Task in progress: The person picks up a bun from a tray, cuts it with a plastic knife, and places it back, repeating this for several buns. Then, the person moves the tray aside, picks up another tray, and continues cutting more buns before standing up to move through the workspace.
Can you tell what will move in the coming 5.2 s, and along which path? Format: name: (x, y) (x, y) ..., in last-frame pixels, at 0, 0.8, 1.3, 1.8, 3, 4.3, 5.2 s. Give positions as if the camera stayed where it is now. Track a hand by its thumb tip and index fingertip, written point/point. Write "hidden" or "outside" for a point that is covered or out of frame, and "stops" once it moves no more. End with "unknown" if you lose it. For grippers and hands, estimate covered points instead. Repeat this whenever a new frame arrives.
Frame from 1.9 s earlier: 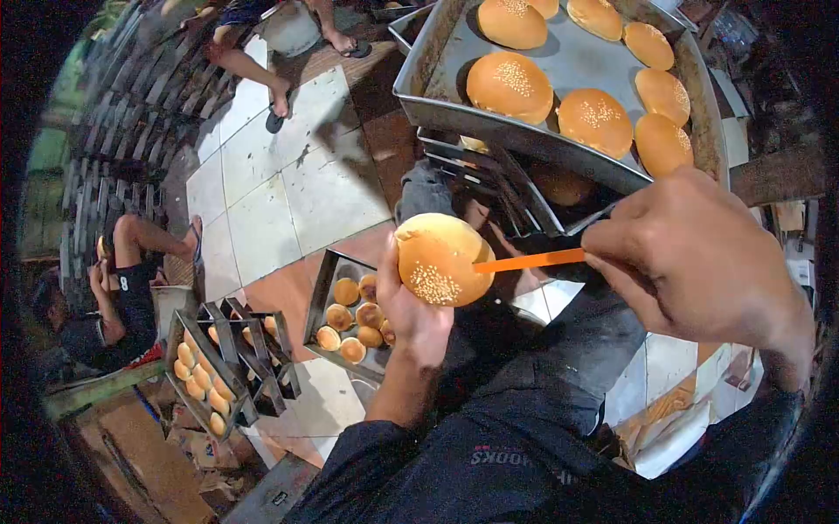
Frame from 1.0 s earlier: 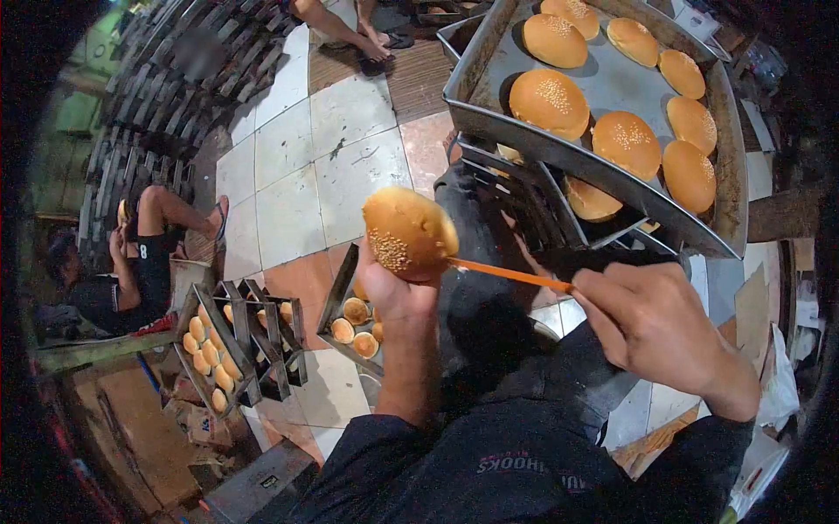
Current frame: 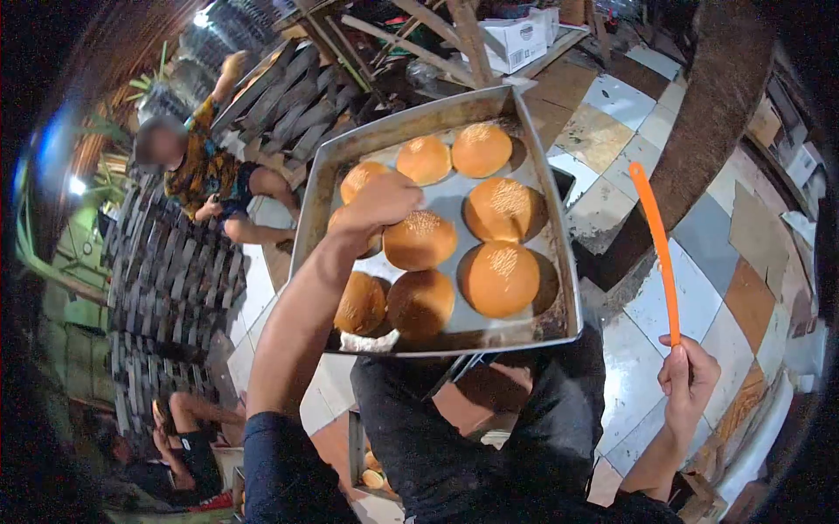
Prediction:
orange plastic knife: (662, 252) (653, 270) (638, 152) (450, 159) (394, 400) (372, 454) (343, 441)
sesame bun: (499, 210) (436, 177) (418, 223) (357, 239) (379, 408) (408, 454) (365, 425)
sesame bun: (499, 278) (494, 231) (489, 297) (467, 260) stops
left hand: (427, 199)/(429, 199) (413, 153)/(431, 155) (363, 191)/(411, 170) (318, 246)/(335, 214) (322, 398)/(346, 384) (365, 440)/(383, 439) (312, 423)/(323, 409)
right hand: (681, 344)/(665, 340) (663, 354)/(650, 351) (607, 325)/(621, 267) (486, 259)/(499, 228) (456, 429)/(459, 418) (396, 451)/(403, 445) (362, 447)/(374, 449)

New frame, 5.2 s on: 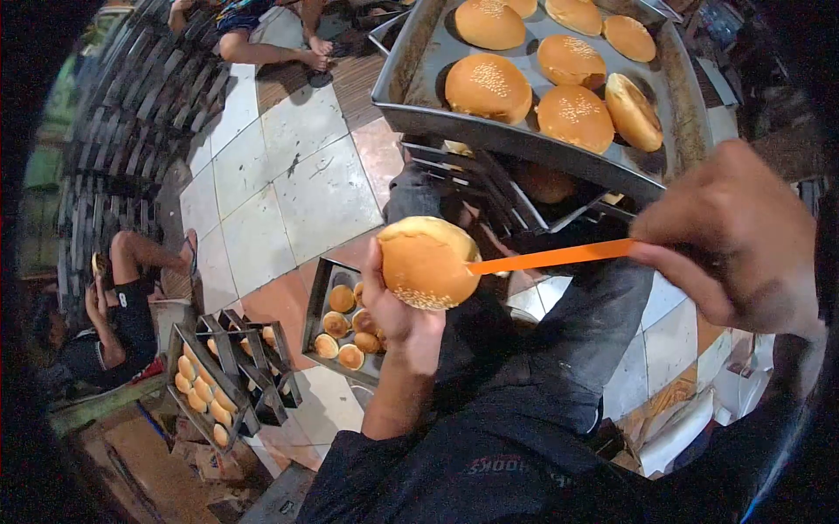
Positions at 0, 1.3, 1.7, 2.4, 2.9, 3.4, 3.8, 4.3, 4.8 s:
orange plastic knife: (553, 257) (504, 275) (781, 186) (757, 185) (655, 132) (496, 252) (511, 243) (517, 279) (551, 296)
sesame bun: (427, 263) (341, 227) (624, 48) (648, 86) stops
sesame bun: (633, 111) (633, 111) (633, 111) (656, 65) (478, 217) (389, 248) (409, 263) (425, 301) (491, 318)
left hand: (367, 244)/(395, 222) (299, 227)/(320, 194) (643, 2)/(636, 14) (690, 38)/(678, 49) (414, 201)/(457, 172) (350, 245)/(374, 214) (342, 256)/(374, 227) (367, 276)/(411, 264) (481, 294)/(497, 294)
right hand: (651, 254)/(669, 258) (608, 303)/(617, 286) (767, 277)/(753, 271) (755, 270)/(739, 265) (697, 273)/(674, 267) (602, 299)/(599, 288) (627, 282)/(625, 273) (652, 281)/(653, 267) (637, 255)/(657, 248)

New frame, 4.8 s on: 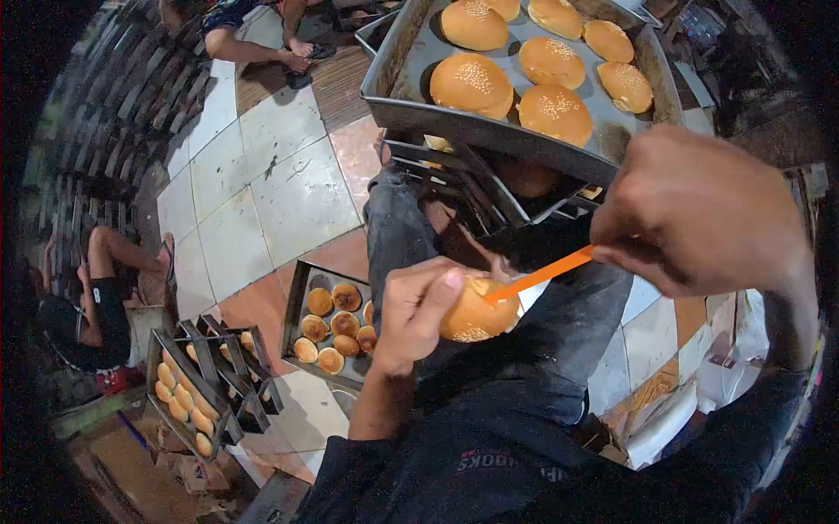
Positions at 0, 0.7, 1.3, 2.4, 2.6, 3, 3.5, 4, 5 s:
orange plastic knife: (541, 275) (506, 252) (457, 263) (698, 170) (773, 189) (753, 207) (735, 201) (751, 186) outside
sesame bun: (477, 308) (408, 273) (375, 254) (479, 83) (631, 119) (632, 149) stops
sesame bun: (498, 7) (498, 7) (498, 7) (498, 7) (498, 7) (495, 0) (469, 5) outside outside
sesame bun: (475, 25) (475, 25) (475, 25) (475, 25) (475, 25) (475, 25) (475, 25) outside (594, 65)
left hand: (468, 281)/(483, 283) (348, 259)/(378, 241) (315, 253)/(338, 224) (420, 38)/(464, 31) (632, 79)/(614, 83) outside outside outside outside
right hand: (622, 232)/(639, 226) (601, 246)/(618, 239) (546, 274)/(554, 271) (703, 275)/(696, 267) (748, 265)/(730, 258) (735, 266)/(723, 260) (720, 251)/(707, 250) (729, 243)/(715, 239) (631, 41)/(629, 47)

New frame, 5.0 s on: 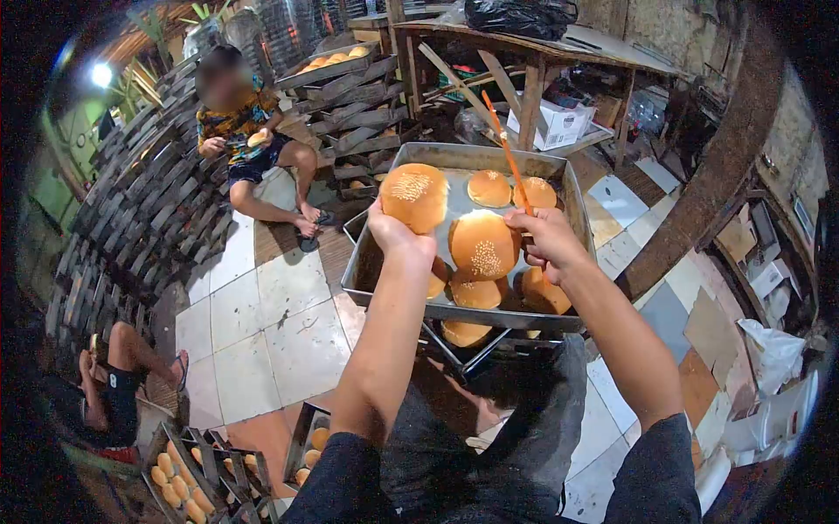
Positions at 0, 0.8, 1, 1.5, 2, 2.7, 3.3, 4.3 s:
orange plastic knife: (507, 151) (498, 227) (500, 274) (478, 286) (472, 369) (435, 381) (436, 375) (409, 378)
sesame bun: (414, 198) (402, 282) (402, 318) (448, 403) (402, 391) (383, 403) (414, 409) (363, 384)
sesame bun: (481, 245) (501, 260) stops
left hand: (379, 192)/(397, 172) (363, 304)/(378, 268) (370, 344)/(375, 314) (401, 360)/(443, 351) (359, 369)/(389, 361) (339, 381)/(365, 376) (379, 384)/(402, 385) (319, 377)/(335, 360)
right hand: (508, 214)/(509, 218) (460, 294)/(449, 291) (466, 324)/(453, 315) (469, 367)/(458, 362) (550, 365)/(549, 363) (515, 365)/(507, 353) (493, 342)/(492, 340) (462, 372)/(466, 367)

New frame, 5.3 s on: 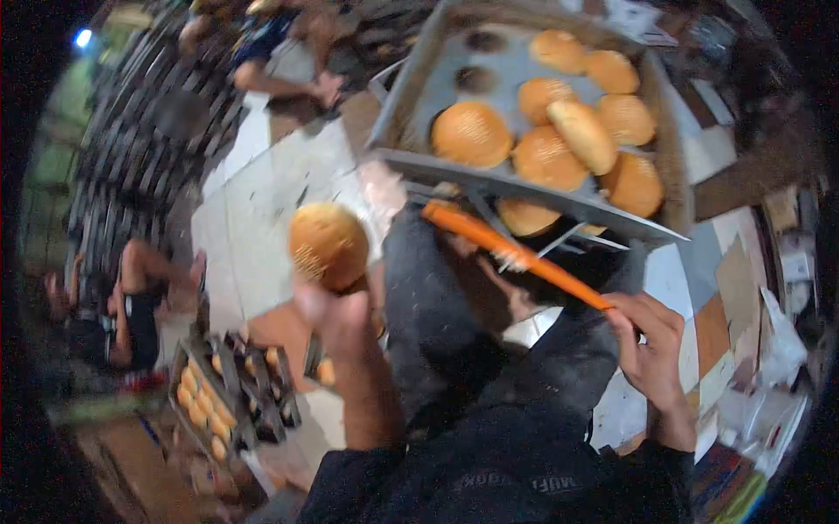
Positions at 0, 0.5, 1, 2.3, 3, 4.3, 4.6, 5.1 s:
orange plastic knife: (519, 257) (709, 246) (718, 252) (498, 260) (540, 295) (489, 277) (479, 281) (450, 289)
sesame bun: (328, 245) (470, 59) (466, 77) stops
sesame bun: (582, 135) (582, 135) (592, 144) (415, 275) (449, 329) (424, 293) (414, 287) (377, 276)
left hand: (298, 249)/(312, 219) (469, 20)/(473, 26) (625, 116)/(569, 75) (347, 258)/(377, 239) (428, 297)/(438, 299) (367, 272)/(394, 258) (356, 271)/(380, 253) (334, 269)/(354, 245)
right hand: (619, 311)/(616, 295) (689, 308)/(692, 296) (692, 306)/(690, 295) (619, 285)/(606, 272) (668, 261)/(662, 246) (574, 256)/(579, 254) (570, 274)/(579, 269) (528, 298)/(529, 293)

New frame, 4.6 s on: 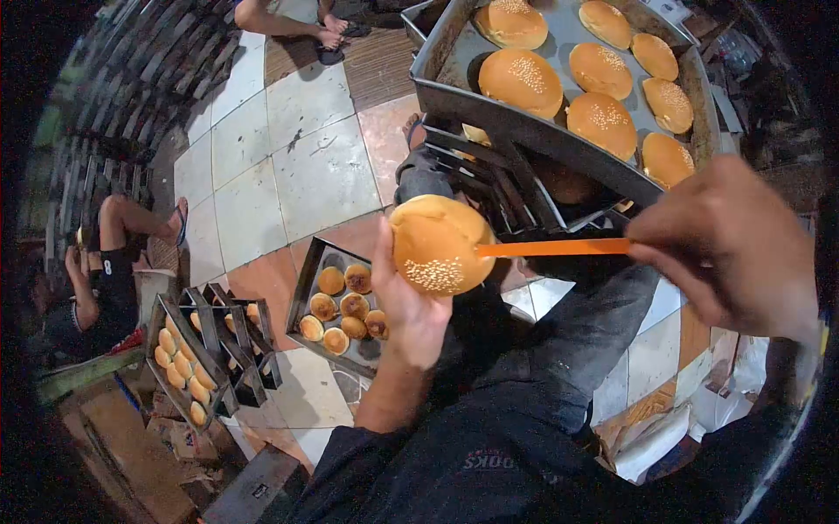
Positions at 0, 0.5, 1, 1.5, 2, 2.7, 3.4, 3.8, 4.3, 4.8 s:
orange plastic knife: (554, 248) (512, 253) (504, 260) (525, 267) (492, 262) (778, 246) (759, 249) (775, 219) (658, 148) (566, 216)
sesame bun: (440, 245) (392, 229) (409, 222) (415, 229) (363, 206) outside (542, 3) stops
sesame bun: (604, 22) (604, 22) (604, 22) (604, 22) (604, 22) (604, 22) (614, 31) outside (524, 249) (446, 231)
left hand: (377, 222)/(408, 201) (343, 217)/(370, 190) (339, 208)/(387, 180) (368, 217)/(397, 195) (324, 210)/(348, 178) outside (627, 4)/(619, 13) outside (439, 303)/(470, 190) (361, 210)/(414, 184)
right hand: (660, 254)/(668, 250) (606, 274)/(607, 268) (582, 288)/(582, 273) (600, 293)/(611, 291) (582, 305)/(592, 295) (759, 299)/(748, 292) (742, 299)/(731, 295) (738, 309)/(724, 294) (606, 255)/(605, 226) (673, 275)/(666, 253)

